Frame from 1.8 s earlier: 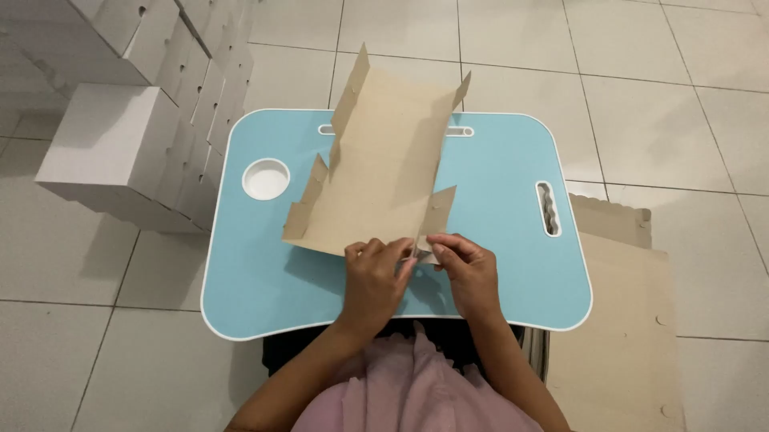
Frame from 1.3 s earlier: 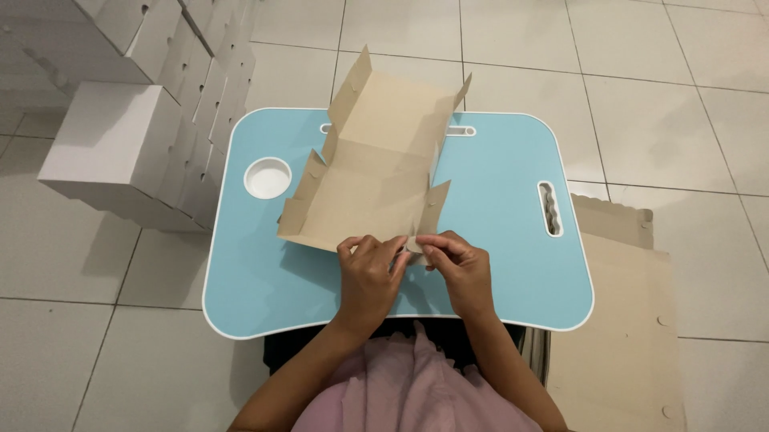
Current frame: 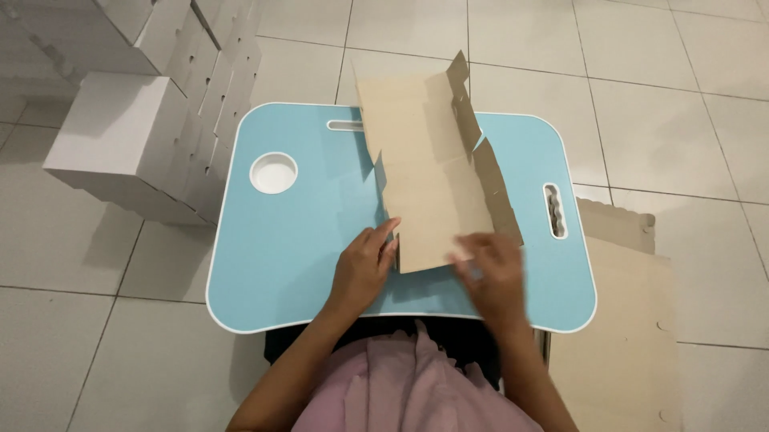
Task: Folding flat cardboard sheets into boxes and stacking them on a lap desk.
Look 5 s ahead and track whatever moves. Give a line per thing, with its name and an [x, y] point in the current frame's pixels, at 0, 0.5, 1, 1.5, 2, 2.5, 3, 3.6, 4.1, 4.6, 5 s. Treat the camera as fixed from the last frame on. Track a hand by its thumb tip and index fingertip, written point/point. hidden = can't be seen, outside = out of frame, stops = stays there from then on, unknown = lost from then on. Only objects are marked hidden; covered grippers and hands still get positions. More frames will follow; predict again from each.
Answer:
white cardboard box with brown interior: [433, 170] [441, 169] [440, 167] [411, 162] [400, 159] [411, 152] [411, 154] [418, 163] [433, 171] stops
left hand: [394, 242]/[396, 218] [396, 249]/[394, 217] [411, 249]/[403, 214] [372, 226]/[362, 188] [481, 142]/[453, 154] [448, 151]/[453, 148] [450, 172]/[461, 157] [473, 202]/[472, 179] [363, 168]/[353, 155] [378, 185]/[369, 165] [380, 183]/[372, 165]
right hand: [451, 254]/[459, 242] [431, 265]/[428, 257] [429, 260]/[429, 241] [437, 215]/[441, 212] [455, 177]/[470, 200] [477, 166]/[477, 179] [474, 165]/[470, 175] [475, 161]/[477, 168] [493, 164]/[500, 157] [392, 179]/[391, 172] [403, 190]/[393, 169]

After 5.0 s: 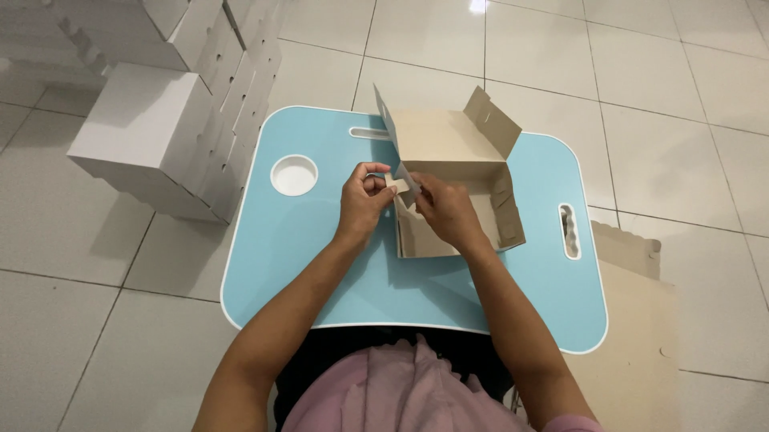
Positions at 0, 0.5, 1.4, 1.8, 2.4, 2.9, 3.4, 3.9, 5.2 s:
white cardboard box with brown interior: [454, 178] [453, 176] [452, 181] [451, 173] [451, 157] [453, 154] [436, 151] [436, 148] [415, 153]
left hand: [396, 190]/[389, 171] [396, 191]/[386, 170] [354, 154]/[357, 147] [394, 127]/[398, 135] [405, 141]/[400, 144] [381, 119]/[350, 95] [554, 149]/[538, 114] [490, 130]/[508, 109] [479, 175]/[487, 161]
right hand: [419, 198]/[410, 176] [416, 202]/[406, 178] [521, 146]/[512, 136] [507, 140]/[496, 137] [497, 137]/[502, 135] [492, 146]/[539, 123] [474, 152]/[504, 126] [499, 158]/[509, 138] [474, 175]/[491, 157]

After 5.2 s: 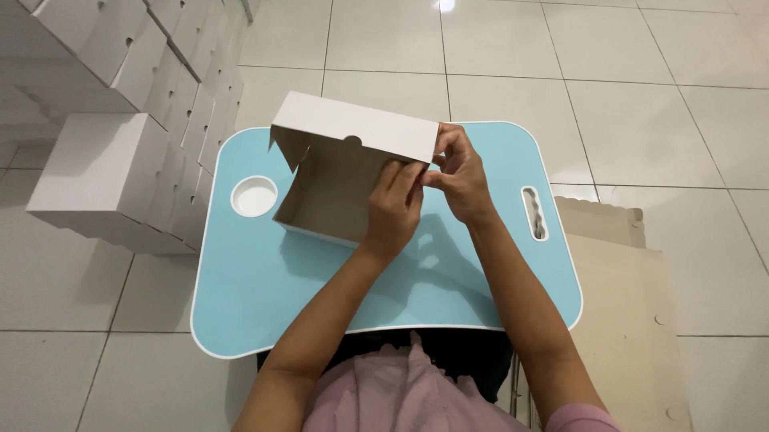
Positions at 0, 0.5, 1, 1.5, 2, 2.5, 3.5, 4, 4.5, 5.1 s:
white cardboard box with brown interior: [354, 166] [373, 166] [416, 173] [418, 182] [422, 178] [420, 173] [421, 177] [430, 189] [407, 199] [397, 180]
left hand: [422, 176]/[424, 162] [322, 155]/[251, 115] [381, 182]/[345, 149] [388, 192]/[375, 177] [382, 189]/[375, 179] [351, 172]/[344, 172] [358, 179]/[355, 181] [377, 200]/[351, 188] [332, 156]/[332, 169] [323, 172]/[325, 163]
right hand: [413, 178]/[431, 157] [436, 155]/[465, 123] [428, 152]/[436, 156] [397, 127]/[390, 141] [392, 135]/[401, 156] [363, 165]/[365, 162] [365, 181]/[369, 175] [366, 186]/[368, 176] [511, 178]/[516, 188] [459, 161]/[458, 169]

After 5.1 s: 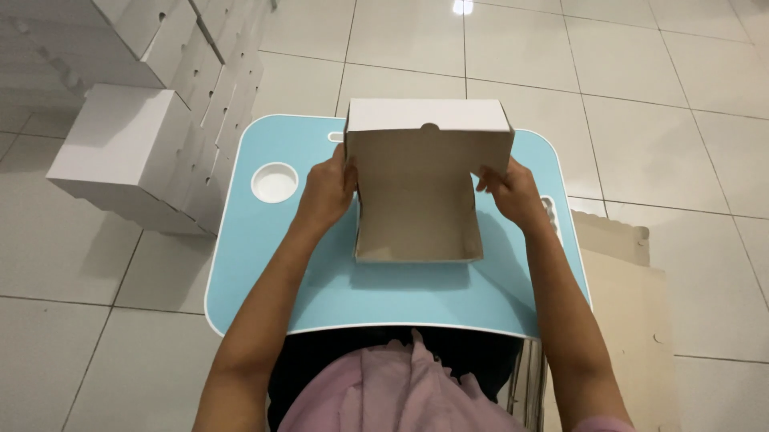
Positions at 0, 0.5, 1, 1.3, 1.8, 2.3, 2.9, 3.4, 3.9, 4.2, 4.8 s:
white cardboard box with brown interior: [423, 180] [418, 205] [415, 212] [405, 214] [404, 216] [403, 206] [327, 193] [69, 177] [103, 122] [104, 113] hidden
left hand: [353, 165]/[355, 156] [351, 187]/[359, 164] [315, 186]/[309, 139] [319, 225]/[303, 203] [332, 259]/[309, 222] [364, 211]/[347, 174] [298, 219]/[263, 193] [63, 218]/[2, 233] [96, 156]/[48, 179] [87, 146]/[42, 174] [361, 215]/[350, 181]
right hand: [483, 167]/[480, 176] [466, 197]/[465, 168] [491, 186]/[493, 153] [462, 222]/[468, 183] [465, 225]/[468, 186] [433, 217]/[439, 178] [382, 172]/[368, 163] [337, 184]/[321, 187] [332, 184]/[318, 188] [336, 186]/[325, 188] [379, 193]/[373, 177]

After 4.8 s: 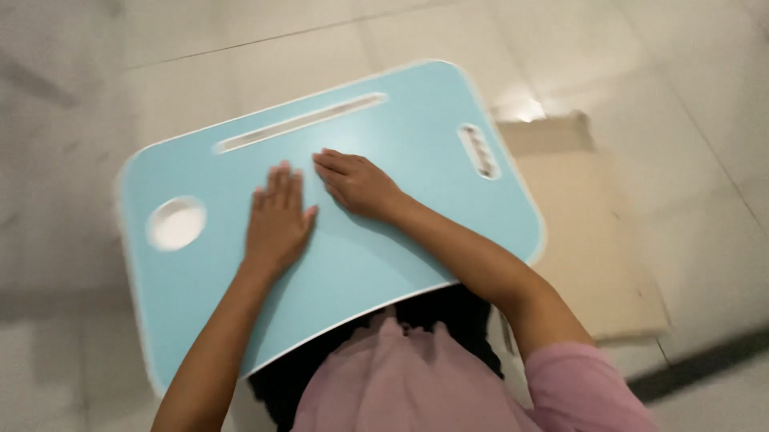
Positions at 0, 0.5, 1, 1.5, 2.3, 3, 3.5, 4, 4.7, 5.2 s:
flat die-cut cardboard sheet: [589, 246] [589, 246] [589, 246] [589, 246] [638, 289] [634, 293] [681, 260] [676, 248] [403, 219] [346, 180]
left hand: [315, 209]/[295, 174] [389, 203]/[372, 163] [448, 213]/[438, 170] [464, 220]/[461, 178] [470, 223]/[472, 181] [467, 225]/[471, 182] [470, 222]/[477, 177] [459, 209]/[481, 182] [312, 185]/[309, 147] [431, 342]/[440, 309]
right hand: [326, 182]/[316, 166] [494, 150]/[501, 137] [507, 170]/[500, 155] [527, 196]/[517, 183] [510, 213]/[516, 192] [515, 211]/[524, 194] [632, 230]/[637, 224] [710, 164]/[759, 133] [403, 140]/[395, 113] [391, 200]/[386, 169]

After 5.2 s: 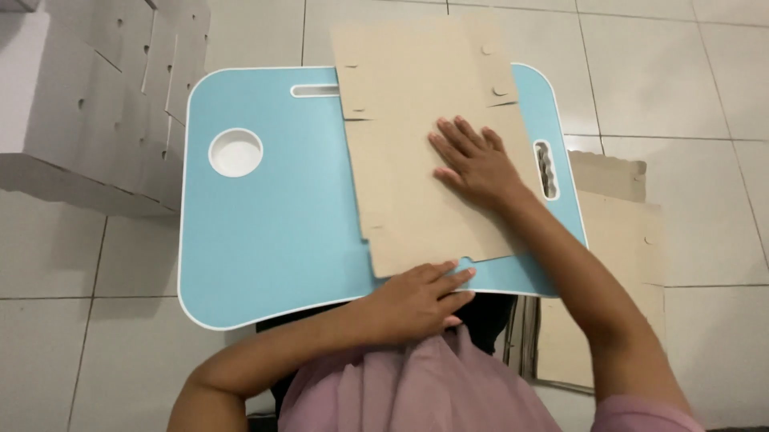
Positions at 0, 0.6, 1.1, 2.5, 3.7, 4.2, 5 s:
flat die-cut cardboard sheet: [435, 144] [438, 144] [431, 168] [429, 142] [432, 145] [423, 133] [424, 133]
left hand: [461, 321]/[473, 290] [409, 263]/[396, 200] [357, 296]/[369, 249] [416, 292]/[408, 223] [347, 158]/[344, 131] [425, 177]/[421, 142] [425, 174]/[419, 133]
right hand: [434, 173]/[432, 139] [417, 234]/[415, 189] [487, 294]/[476, 259] [436, 300]/[454, 227] [516, 135]/[535, 104] [487, 118]/[503, 89] [431, 144]/[434, 111]

